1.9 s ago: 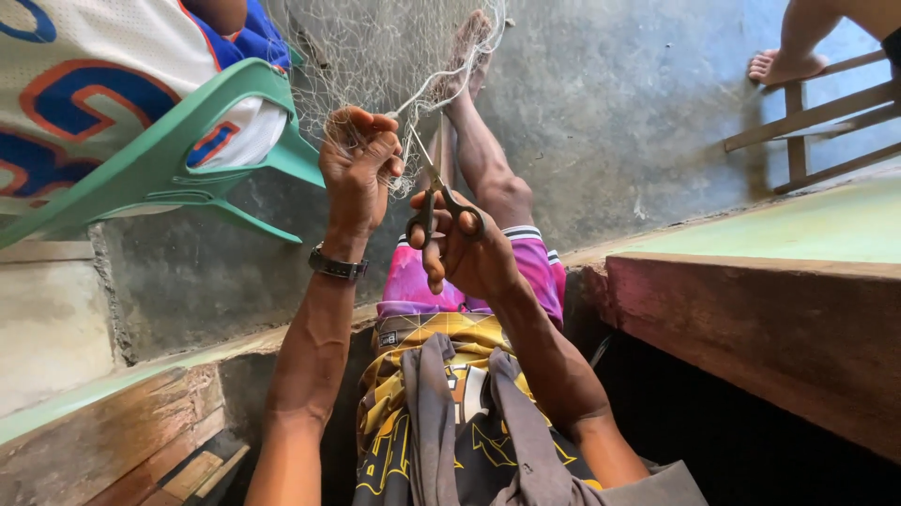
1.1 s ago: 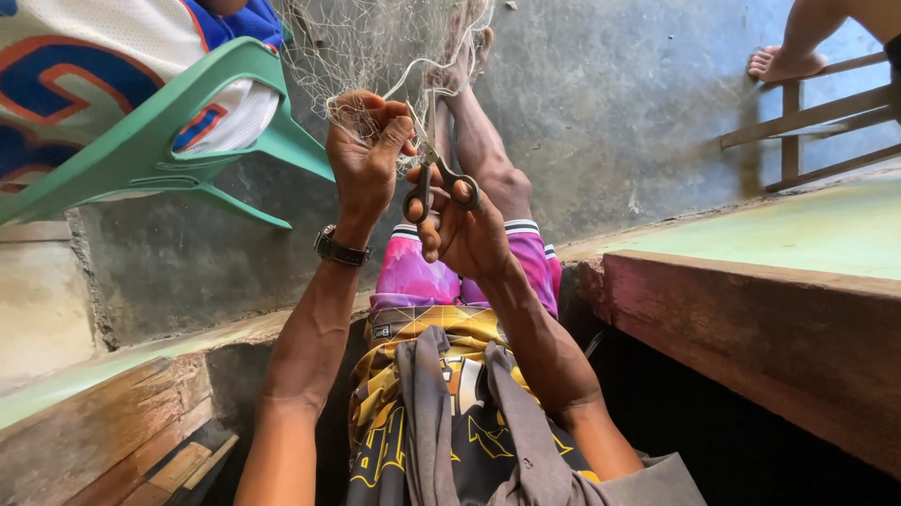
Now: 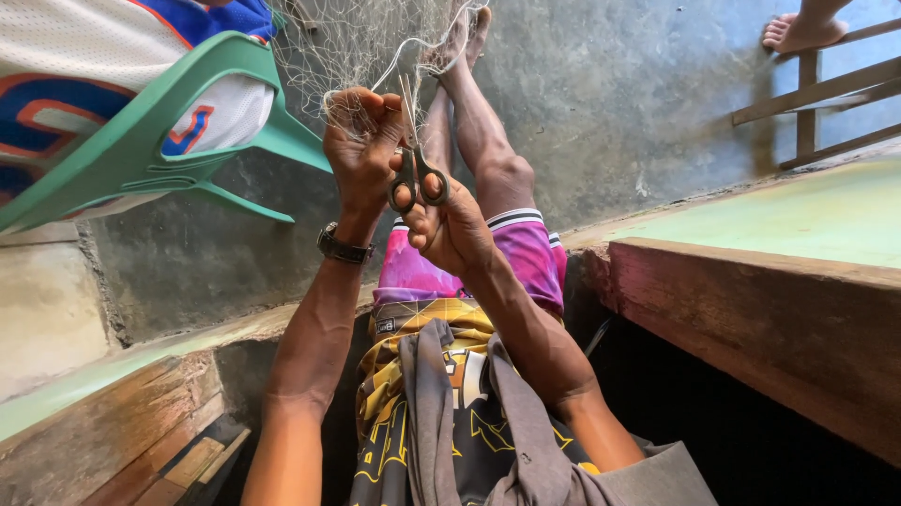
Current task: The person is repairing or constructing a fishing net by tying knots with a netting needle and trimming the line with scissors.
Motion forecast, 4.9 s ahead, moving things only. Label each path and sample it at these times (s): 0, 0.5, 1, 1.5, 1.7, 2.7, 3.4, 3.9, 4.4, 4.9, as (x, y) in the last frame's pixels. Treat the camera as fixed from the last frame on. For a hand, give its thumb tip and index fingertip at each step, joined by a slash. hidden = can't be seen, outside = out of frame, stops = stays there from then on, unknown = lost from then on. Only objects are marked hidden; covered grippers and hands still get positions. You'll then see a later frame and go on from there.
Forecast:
black-handled scissors: (414, 149) (438, 155) (521, 76) (464, 79) (491, 86) (501, 187) (468, 168) (465, 167) (528, 153) (579, 132)
white fishing net with edge rope: (372, 51) (380, 45) (371, 38) (362, 51) (359, 69) (386, 55) (403, 60) (398, 67) (371, 75) (388, 93)
left hand: (402, 110)/(378, 109) (379, 103)/(370, 86) (321, 110)/(344, 104) (328, 124)/(354, 137) (376, 145)/(389, 129) (425, 132)/(426, 135) (447, 140)/(441, 146) (436, 153)/(435, 163) (339, 124)/(371, 108) (310, 143)/(328, 132)
right hand: (431, 179)/(393, 161) (455, 185)/(421, 162) (509, 129)/(499, 60) (448, 144)/(445, 72) (472, 150)/(473, 76) (487, 210)/(497, 145) (476, 207)/(475, 158) (478, 197)/(472, 159) (536, 175)/(505, 143) (599, 151)/(561, 115)

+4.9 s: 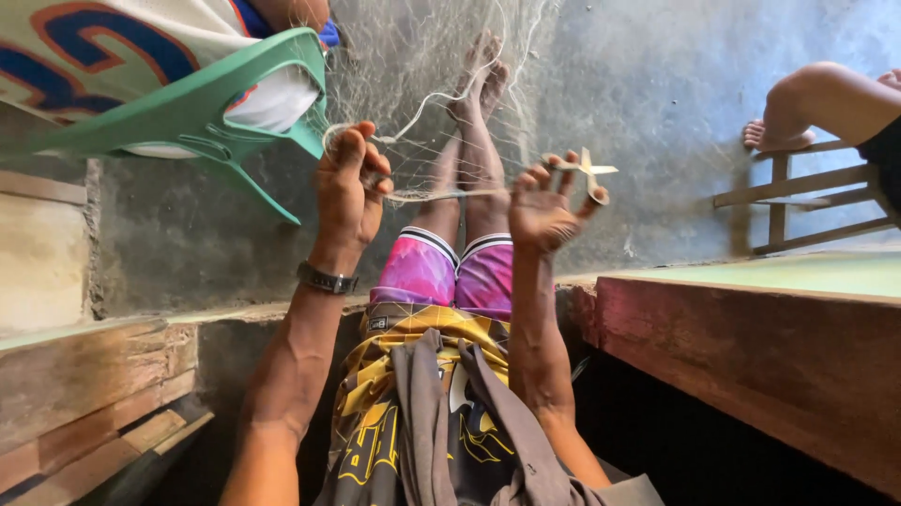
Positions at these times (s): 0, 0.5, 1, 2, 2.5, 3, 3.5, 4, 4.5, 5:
black-handled scissors: (586, 170) (630, 224) (591, 219) (577, 229) (610, 185) (602, 193) (584, 154) (621, 159) (545, 255) (587, 213)
white fishing net with edge rope: (429, 105) (500, 146) (468, 135) (469, 64) (486, 59) (487, 54) (494, 60) (519, 38) (511, 42) (511, 42)
left hand: (356, 132)/(372, 127) (455, 183)/(455, 159) (441, 168)/(449, 163) (490, 130)/(494, 125) (515, 132)/(514, 130) (515, 117)/(518, 116) (512, 122)/(514, 117) (543, 113)/(548, 113) (521, 104)/(522, 102) (534, 106)/(532, 104)
right hand: (601, 189)/(572, 155) (633, 251)/(611, 211) (601, 248)/(573, 207) (576, 251)/(561, 220) (579, 207)/(598, 178) (553, 186)/(581, 144) (531, 124)/(530, 123) (576, 131)/(574, 124) (535, 259)/(533, 249) (589, 214)/(566, 199)

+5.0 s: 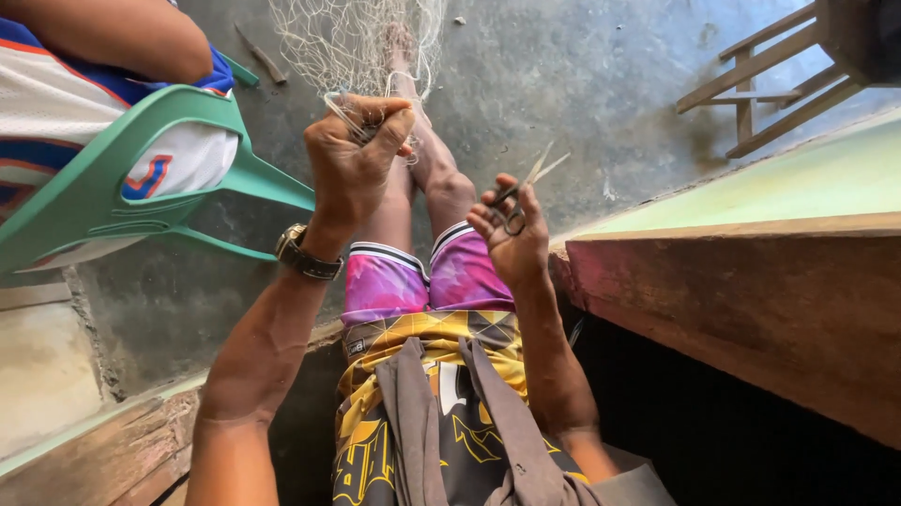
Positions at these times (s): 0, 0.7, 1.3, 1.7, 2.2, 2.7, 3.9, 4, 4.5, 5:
black-handled scissors: (522, 188) (483, 124) (464, 130) (471, 144) (432, 158) (460, 137) (601, 142) (606, 141) (569, 181) (526, 232)
white fishing net with edge rope: (360, 51) (383, 49) (362, 47) (343, 83) (328, 88) (339, 54) (494, 15) (498, 13) (497, 3) outside
left hand: (409, 108)/(409, 106) (411, 119)/(415, 114) (385, 114)/(400, 104) (344, 131)/(363, 124) (361, 139)/(378, 129) (372, 117)/(388, 106) (554, 97)/(555, 99) (556, 96)/(557, 99) (543, 76)/(542, 88) (539, 73)/(538, 84)
right hand: (524, 189)/(499, 179) (437, 112)/(435, 111) (412, 135)/(418, 85) (411, 155)/(413, 109) (384, 158)/(377, 124) (408, 123)/(412, 118) (571, 99)/(565, 102) (578, 97)/(570, 100) (548, 187)/(558, 152) (525, 244)/(526, 223)

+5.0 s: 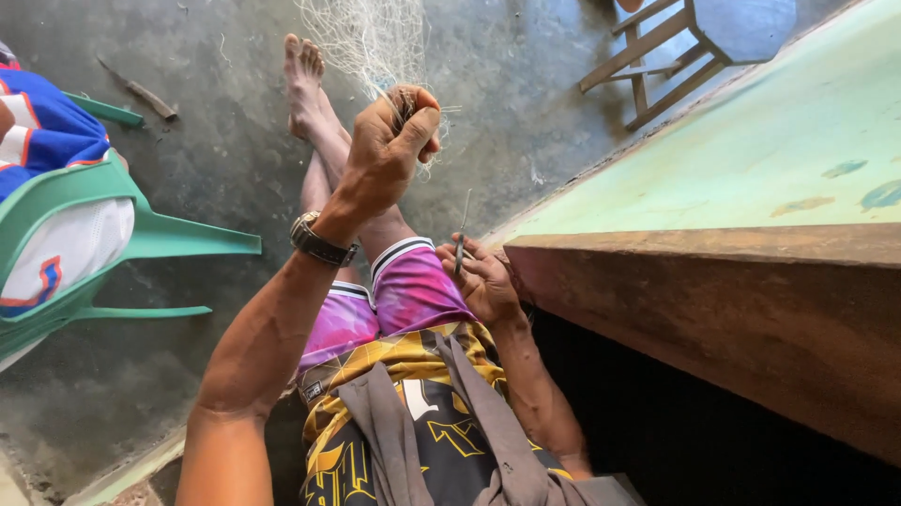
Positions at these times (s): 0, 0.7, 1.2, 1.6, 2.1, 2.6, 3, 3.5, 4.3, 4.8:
black-handled scissors: (460, 247) (446, 224) (435, 190) (433, 186) (433, 195) (472, 270) (507, 303) (344, 244) (265, 220) (267, 221)
white fishing net with edge rope: (372, 45) (367, 75) (368, 81) (364, 85) (352, 88) (233, 139) (172, 173) (166, 178) (174, 191) (173, 202)
left hand: (436, 113)/(437, 123) (429, 150)/(433, 155) (418, 155)/(426, 156) (416, 155)/(422, 160) (403, 157)/(404, 166) (181, 204)/(202, 175) (96, 258)/(136, 250) (107, 271)/(148, 263) (152, 289)/(186, 278) (160, 287)/(193, 276)
right hand: (462, 260)/(458, 238) (438, 260)/(436, 215) (435, 231)/(436, 183) (433, 223)/(434, 179) (436, 221)/(431, 188) (460, 291)/(468, 266) (498, 316)/(507, 296) (355, 273)/(350, 233) (306, 244)/(278, 205) (308, 237)/(282, 208)

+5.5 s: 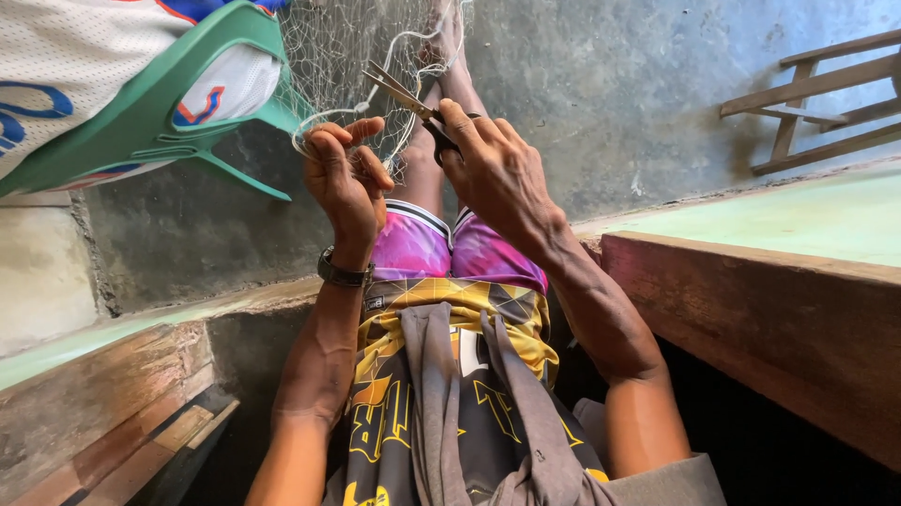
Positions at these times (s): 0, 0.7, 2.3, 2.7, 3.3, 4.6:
black-handled scissors: (425, 114) (433, 112) (604, 323) hidden hidden hidden
white fishing net with edge rope: (355, 63) (357, 62) hidden hidden (352, 115) (457, 148)
blue netting needle: hidden hidden hidden (590, 333) (594, 308) (593, 237)
right hand: (447, 150)/(442, 104) (458, 156)/(454, 114) (595, 339)/(598, 328) (577, 344)/(592, 340) (591, 322)/(590, 318) (593, 224)/(605, 213)

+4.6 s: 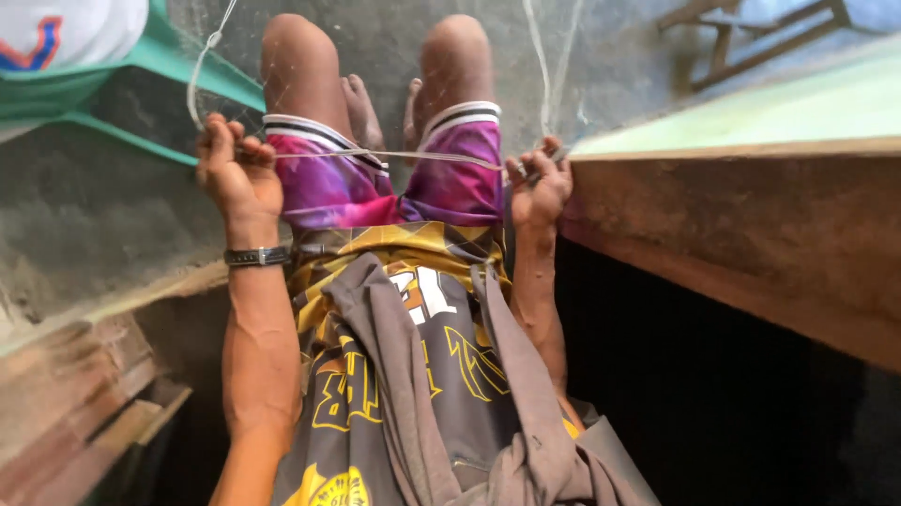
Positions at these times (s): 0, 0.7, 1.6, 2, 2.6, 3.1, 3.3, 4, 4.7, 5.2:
white fishing net with edge rope: (380, 77) (400, 45) outside outside outside outside outside outside outside outside
blue netting needle: (536, 163) (551, 100) (527, 100) (373, 76) outside (562, 12) (612, 16) (447, 39) outside outside
left hand: (212, 120)/(216, 120) (234, 86)/(230, 73) (180, 13)/(165, 2) (358, 72)/(407, 50) (364, 43)/(371, 59) (371, 41)/(381, 55) (359, 43)/(368, 55) (408, 31)/(408, 45) outside outside
right hand: (535, 149)/(546, 136) (540, 107)/(539, 101) (514, 110)/(495, 113) (378, 111)/(364, 131) outside outside (644, 3)/outside (401, 53)/(400, 11) outside outside

